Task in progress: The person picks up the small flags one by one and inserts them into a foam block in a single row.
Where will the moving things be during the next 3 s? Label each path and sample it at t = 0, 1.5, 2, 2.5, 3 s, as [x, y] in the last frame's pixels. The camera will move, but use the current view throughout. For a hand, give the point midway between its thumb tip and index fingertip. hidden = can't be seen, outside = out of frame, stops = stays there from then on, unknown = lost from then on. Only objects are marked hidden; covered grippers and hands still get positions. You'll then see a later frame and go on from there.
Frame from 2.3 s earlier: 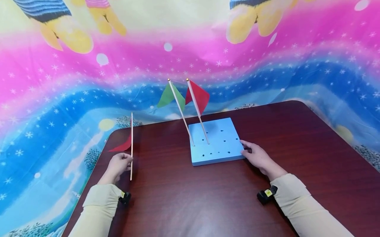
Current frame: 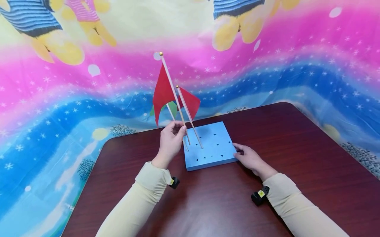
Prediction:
red triangular flag on a wooden stick: [168, 92] [211, 98] [207, 101] [208, 103] [212, 107]
left hand: [187, 126] [218, 132] [220, 131] [220, 132] [221, 136]

